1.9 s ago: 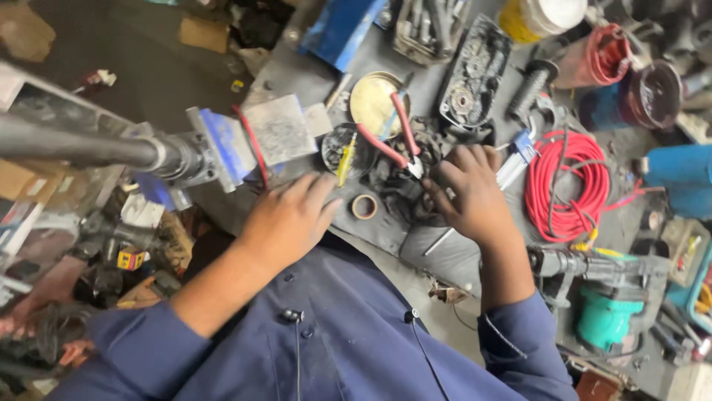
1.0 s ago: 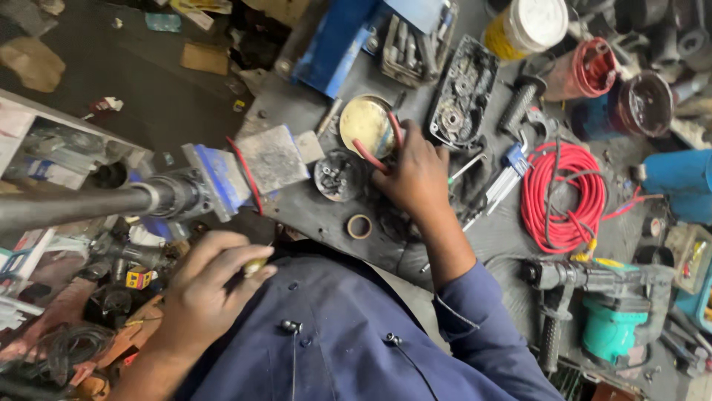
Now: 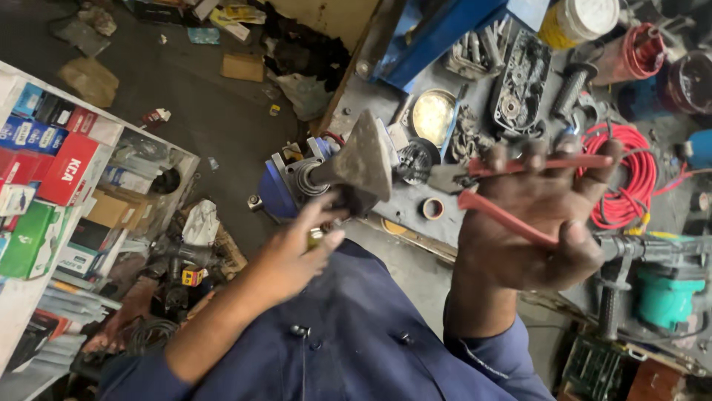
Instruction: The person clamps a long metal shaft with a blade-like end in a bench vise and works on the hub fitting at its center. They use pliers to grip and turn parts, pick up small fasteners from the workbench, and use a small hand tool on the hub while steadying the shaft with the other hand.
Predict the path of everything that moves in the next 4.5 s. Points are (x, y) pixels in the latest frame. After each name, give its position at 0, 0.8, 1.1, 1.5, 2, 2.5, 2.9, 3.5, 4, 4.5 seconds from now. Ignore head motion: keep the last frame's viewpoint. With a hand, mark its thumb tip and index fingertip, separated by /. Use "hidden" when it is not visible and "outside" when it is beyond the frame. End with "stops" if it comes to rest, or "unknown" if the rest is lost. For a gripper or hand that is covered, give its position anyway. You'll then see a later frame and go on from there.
red-handled circlip pliers: (501, 189) (669, 261) (642, 264) (490, 225) (429, 220) (404, 211) (391, 204) (366, 234) (364, 232) (374, 223)
small yellow screwdriver: (317, 235) (484, 168) (524, 211) (293, 260) (201, 217) (188, 208) (194, 203) (202, 191) stops
dark greasy rag: (352, 202) (481, 111) (471, 100) stops
left hand: (337, 236)/(330, 197) (504, 164)/(497, 103) (533, 210)/(563, 191) (327, 279)/(337, 253) (238, 223)/(247, 202) (224, 217)/(236, 200) (230, 209)/(239, 191) (237, 196)/(245, 178) stops
right hand: (578, 232)/(605, 156) outside outside (565, 230)/(538, 187) (505, 268)/(501, 205) (458, 272)/(473, 189) (441, 295)/(478, 158) (346, 326)/(436, 236) (353, 330)/(434, 243) (390, 309)/(451, 193)

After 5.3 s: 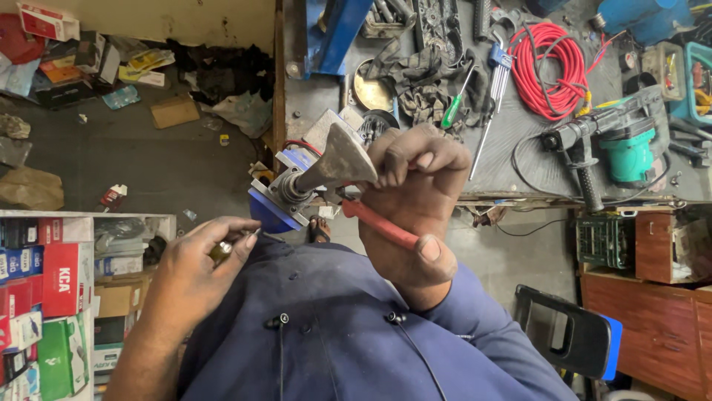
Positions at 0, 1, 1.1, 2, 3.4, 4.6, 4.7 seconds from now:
red-handled circlip pliers: (373, 206) (364, 192) (361, 196) (354, 190) (341, 177) (340, 156) (336, 156)
small yellow screwdriver: (221, 250) (228, 245) (229, 243) (194, 227) (250, 215) (265, 202) (266, 202)
left hand: (252, 239)/(251, 222) (257, 235)/(257, 220) (258, 235)/(258, 220) (198, 217)/(211, 212) (261, 219)/(264, 195) (260, 212)/(262, 203) (266, 207)/(265, 201)
right hand: (427, 248)/(424, 177) (401, 200)/(393, 128) (397, 206)/(390, 138) (423, 165)/(413, 130) (437, 141)/(392, 114) (461, 156)/(394, 155) (458, 158)/(391, 160)

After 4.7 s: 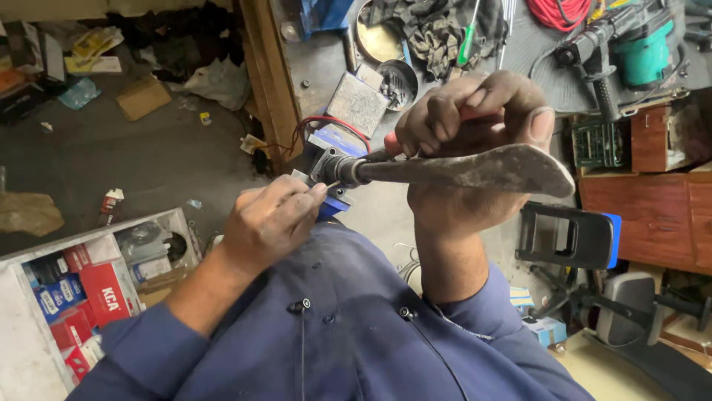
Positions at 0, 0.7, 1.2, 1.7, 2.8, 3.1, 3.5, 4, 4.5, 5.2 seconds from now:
red-handled circlip pliers: (409, 136) (412, 140) (426, 152) (455, 149) (488, 117) (441, 156) (526, 161) (537, 188) (594, 228) outside
small yellow screwdriver: (320, 190) (370, 222) (317, 200) (282, 209) (306, 201) (307, 206) (365, 241) (427, 225) (478, 231) (528, 59)
left hand: (319, 195)/(321, 191) (357, 226)/(375, 223) (312, 212)/(320, 200) (299, 198)/(293, 194) (335, 203)/(332, 166) (331, 209)/(327, 168) (391, 230)/(375, 216) (442, 232)/(449, 231) (497, 244)/(489, 250) (524, 86)/(528, 54)
right hand: (558, 119)/(473, 130) (544, 116)/(465, 121) (539, 151)/(462, 170) (527, 187)/(488, 77) (573, 130)/(466, 94) (491, 200)/(433, 189) (630, 138)/(585, 118) (615, 168)/(590, 128) (661, 235)/(653, 197) outside

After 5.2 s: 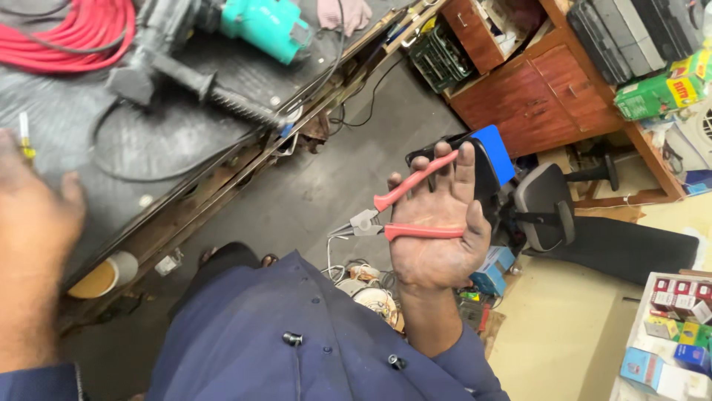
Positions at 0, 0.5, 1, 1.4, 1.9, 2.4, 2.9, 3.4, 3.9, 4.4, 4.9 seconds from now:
red-handled circlip pliers: (403, 212) (442, 44) outside outside outside outside outside outside outside outside outside
left hand: (76, 172)/(15, 139) (109, 62)/(93, 46) outside outside outside outside outside outside outside outside outside
right hand: (481, 210)/(465, 149) (507, 29)/outside outside outside outside outside outside outside outside outside outside

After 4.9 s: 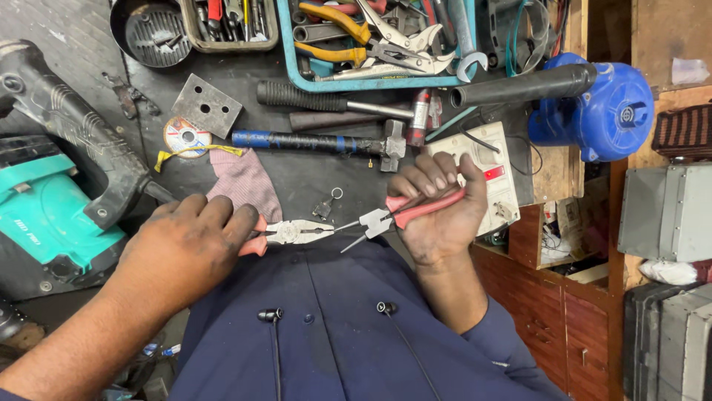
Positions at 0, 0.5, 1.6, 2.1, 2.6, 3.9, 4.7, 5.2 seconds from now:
red-handled circlip pliers: (409, 209) (401, 228) (415, 208) (410, 212) (397, 169) (31, 383) outside hidden
combination pliers with orange-red handles: (269, 234) (269, 241) (281, 255) (272, 256) (275, 218) hidden hidden hidden
left hand: (253, 242)/(236, 223) (247, 247)/(244, 221) (269, 271)/(268, 221) (264, 277)/(248, 242) (274, 228)/(259, 220) outside outside unknown
right hand: (469, 158)/(457, 187) (458, 166)/(453, 209) (494, 153)/(475, 195) (497, 164)/(474, 205) (540, 142)/(476, 188) (10, 309)/(48, 375) outside unknown

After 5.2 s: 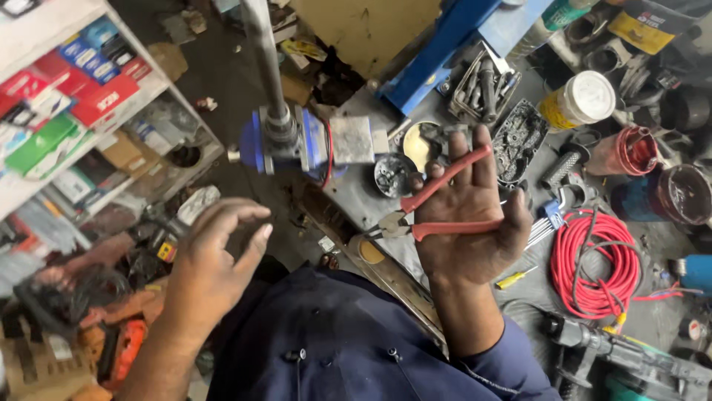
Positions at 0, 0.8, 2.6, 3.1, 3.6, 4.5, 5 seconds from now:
red-handled circlip pliers: (428, 212) (331, 104) (317, 102) (332, 69) (328, 70) (316, 22) (327, 44)
left hand: (268, 230)/(259, 211) (263, 148)/(281, 115) unknown
right hand: (524, 197)/(477, 136) (379, 139)/(424, 83) (301, 119)/(317, 83) (332, 86)/(337, 39) (352, 77)/(323, 61) (355, 3)/outside (376, 39)/(351, 14)

